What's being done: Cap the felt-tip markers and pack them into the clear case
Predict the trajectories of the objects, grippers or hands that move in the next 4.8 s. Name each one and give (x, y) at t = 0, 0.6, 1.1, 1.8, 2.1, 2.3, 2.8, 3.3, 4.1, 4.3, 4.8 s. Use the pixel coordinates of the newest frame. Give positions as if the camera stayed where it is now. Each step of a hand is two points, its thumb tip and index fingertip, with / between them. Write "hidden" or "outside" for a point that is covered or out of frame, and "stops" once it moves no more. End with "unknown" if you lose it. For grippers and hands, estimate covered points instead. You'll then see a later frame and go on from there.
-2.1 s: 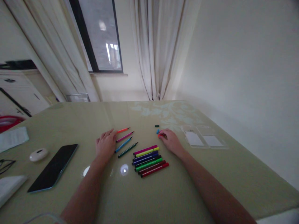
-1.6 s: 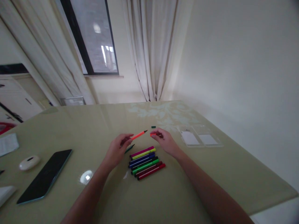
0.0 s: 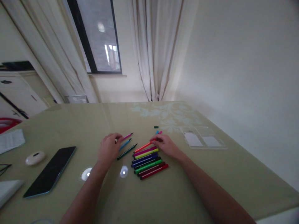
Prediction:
light blue marker: (125, 144) (131, 138) (137, 140) (139, 141) (142, 143) (143, 143) (143, 142) (145, 145) (141, 147) stops
pink marker: (126, 137) (126, 137) (126, 137) (126, 137) (126, 137) (126, 137) (126, 137) (126, 137) (126, 137) (134, 135) (141, 136)
light blue marker cap: (157, 133) (157, 134) (160, 134) (151, 137) (148, 141) (148, 141) (147, 142) (150, 144) stops
pink marker cap: (161, 133) (161, 133) (161, 133) (161, 133) (161, 133) (161, 133) (161, 133) (161, 133) (160, 131) (156, 134) (154, 133)
left hand: (122, 136)/(122, 138) (129, 140)/(129, 140) (137, 142)/(137, 141) (139, 143)/(139, 142) (141, 143)/(142, 144) (142, 143)/(143, 144) (142, 143)/(143, 143) (141, 147)/(145, 146) (122, 139)/(122, 139) (130, 138)/(131, 138) (137, 139)/(137, 139)
right hand: (151, 142)/(150, 142) (158, 136)/(155, 133) (158, 135)/(158, 136) (152, 137)/(150, 135) (150, 140)/(147, 139) (150, 141)/(148, 139) (149, 141)/(147, 140) (164, 131)/(162, 129) (160, 132)/(157, 130) (156, 131)/(155, 131) (155, 132)/(155, 131)

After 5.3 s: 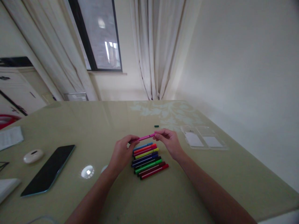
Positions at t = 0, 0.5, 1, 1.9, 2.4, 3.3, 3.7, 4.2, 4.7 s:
pink marker: (145, 138) (144, 139) (147, 156) (147, 156) (147, 156) (147, 156) (147, 156) (147, 156) (152, 156)
dark green marker: hidden hidden (128, 150) (135, 138) (136, 138) (137, 139) (139, 139) (141, 140) (134, 143)
yellow marker: (147, 153) (147, 153) (147, 153) (147, 153) (147, 153) (147, 153) (147, 153) (147, 153) (153, 152)
pink marker cap: (153, 135) (152, 137) (157, 152) stops
dark green marker cap: (156, 126) (156, 126) (156, 126) (149, 133) (148, 135) (147, 136) (146, 137) (148, 137) hidden
left hand: (139, 139)/(139, 140) (137, 138)/(139, 140) (128, 145)/(126, 147) (134, 140)/(134, 139) (135, 141)/(135, 140) (135, 141)/(136, 140) (137, 141)/(138, 140) (139, 142)/(141, 139) (148, 148)/(147, 145)
right hand: (155, 134)/(154, 134) (154, 136)/(155, 136) (157, 133)/(155, 133) (152, 134)/(149, 134) (150, 135)/(146, 135) (150, 137)/(146, 135) (149, 136)/(147, 137) (149, 137)/(148, 137) (175, 122)/(174, 123)

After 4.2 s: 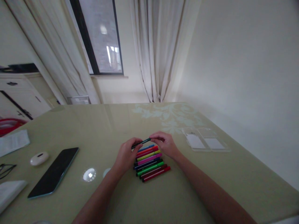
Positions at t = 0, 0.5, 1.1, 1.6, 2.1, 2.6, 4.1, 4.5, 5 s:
orange marker: (147, 151) (151, 149) hidden hidden hidden (122, 139) stops
light blue marker: (145, 148) (148, 147) (143, 140) (125, 135) (122, 136) stops
pink marker: (149, 159) (153, 158) (151, 152) (133, 143) hidden hidden (125, 148) stops
dark green marker: (142, 142) (136, 145) (129, 148) (111, 145) (110, 144) (118, 140) stops
red marker: (156, 174) (156, 174) (158, 159) (139, 148) (138, 150) (141, 150) (148, 147) (151, 137) (152, 141)
bright green marker: (151, 169) (151, 169) (152, 157) (133, 148) (134, 148) hidden (125, 151) stops
yellow marker: (149, 156) (155, 154) (153, 147) (134, 139) (133, 138) (125, 141) stops
clear plastic case: (206, 140) (206, 140) (195, 140) (165, 136) (165, 138) (164, 141) (167, 142) stops
orange marker cap: (156, 147) (156, 148) (151, 142) (133, 135) (131, 134) stops
light blue marker cap: (152, 146) (152, 145) (148, 139) (130, 133) stops
pink marker cap: (159, 155) (159, 156) hidden hidden hidden hidden (134, 143) stops
left hand: (141, 144)/(142, 141) (150, 150)/(148, 147) (158, 159)/(150, 142) (139, 149)/(131, 135) (138, 149)/(131, 135) (141, 149)/(140, 149) (148, 149)/(149, 144) (149, 149)/(149, 144) (150, 158)/(150, 147)
right hand: (151, 139)/(149, 139) (176, 124)/(174, 125) (195, 142)/(192, 138) (164, 139)/(164, 138) (163, 140)/(162, 140) (162, 140)/(161, 139) (149, 148)/(148, 147) (152, 132)/(152, 135) (153, 136)/(153, 134)

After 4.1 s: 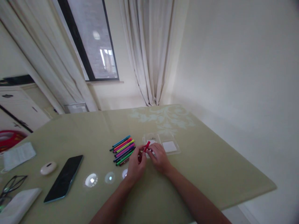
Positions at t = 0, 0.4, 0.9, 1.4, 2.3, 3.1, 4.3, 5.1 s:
red marker: (145, 150) (146, 141) (148, 142) (146, 143) (146, 140) stops
brown marker: (126, 162) (126, 162) (126, 162) (126, 162) (135, 149) (145, 142) (149, 144) (149, 143)
left hand: (146, 152)/(147, 147) (147, 151)/(146, 147) (148, 160)/(148, 149) (148, 159)/(151, 156) (136, 151)/(135, 154) (145, 151)/(146, 148) (147, 160)/(153, 154) (147, 160)/(153, 156)
right hand: (147, 150)/(145, 150) (148, 136)/(148, 139) (150, 139)/(149, 137) (148, 146)/(146, 147) (149, 144)/(145, 142) (147, 140)/(147, 140) (150, 145)/(148, 146) (149, 146)/(148, 148)

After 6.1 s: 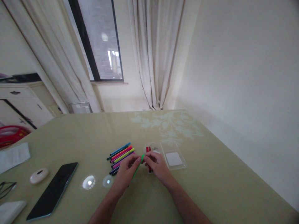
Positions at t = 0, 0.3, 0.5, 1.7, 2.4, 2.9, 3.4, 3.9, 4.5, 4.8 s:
bright green marker: (139, 165) (149, 155) (151, 156) (156, 154) (153, 156) (153, 159) stops
black marker: (115, 172) (115, 172) (115, 172) (115, 172) (115, 172) (127, 165) (136, 159) (141, 161) (150, 155) (157, 154)
left hand: (142, 158)/(143, 159) (144, 162)/(145, 161) (147, 166)/(148, 163) (149, 166)/(151, 163) (149, 176)/(156, 166) (135, 159)/(136, 160) (137, 159)/(137, 160) (143, 162)/(144, 157) (145, 165)/(147, 161) (151, 175)/(154, 164)
right hand: (143, 156)/(142, 159) (154, 147)/(152, 150) (159, 144)/(158, 147) (156, 146)/(156, 144) (154, 153)/(152, 155) (155, 151)/(152, 152) (153, 150)/(150, 151) (146, 154)/(146, 155) (154, 148)/(153, 145) (159, 145)/(156, 143)

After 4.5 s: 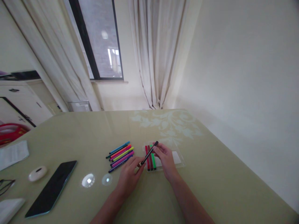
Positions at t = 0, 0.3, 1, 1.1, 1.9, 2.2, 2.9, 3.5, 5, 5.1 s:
black marker: (149, 154) (156, 153) (152, 156) stops
royal blue marker: (120, 164) (120, 164) (120, 164) (120, 164) (120, 164) (129, 158) (142, 156) (157, 154) (154, 159) (155, 159)
left hand: (144, 163)/(146, 159) (150, 173)/(154, 162) (149, 175)/(158, 165) (149, 175)/(158, 166) (146, 168)/(150, 161) (128, 159)/(128, 158) (142, 159)/(141, 155) (150, 173)/(152, 162) (149, 173)/(155, 164) (145, 167)/(149, 160)
right hand: (153, 147)/(152, 144) (158, 144)/(156, 142) (154, 153)/(152, 150) (155, 153)/(153, 151) (156, 152)/(153, 152) (155, 151)/(152, 152) (150, 150)/(150, 150) (159, 144)/(157, 143) (157, 154)/(154, 155) (157, 154)/(155, 154)

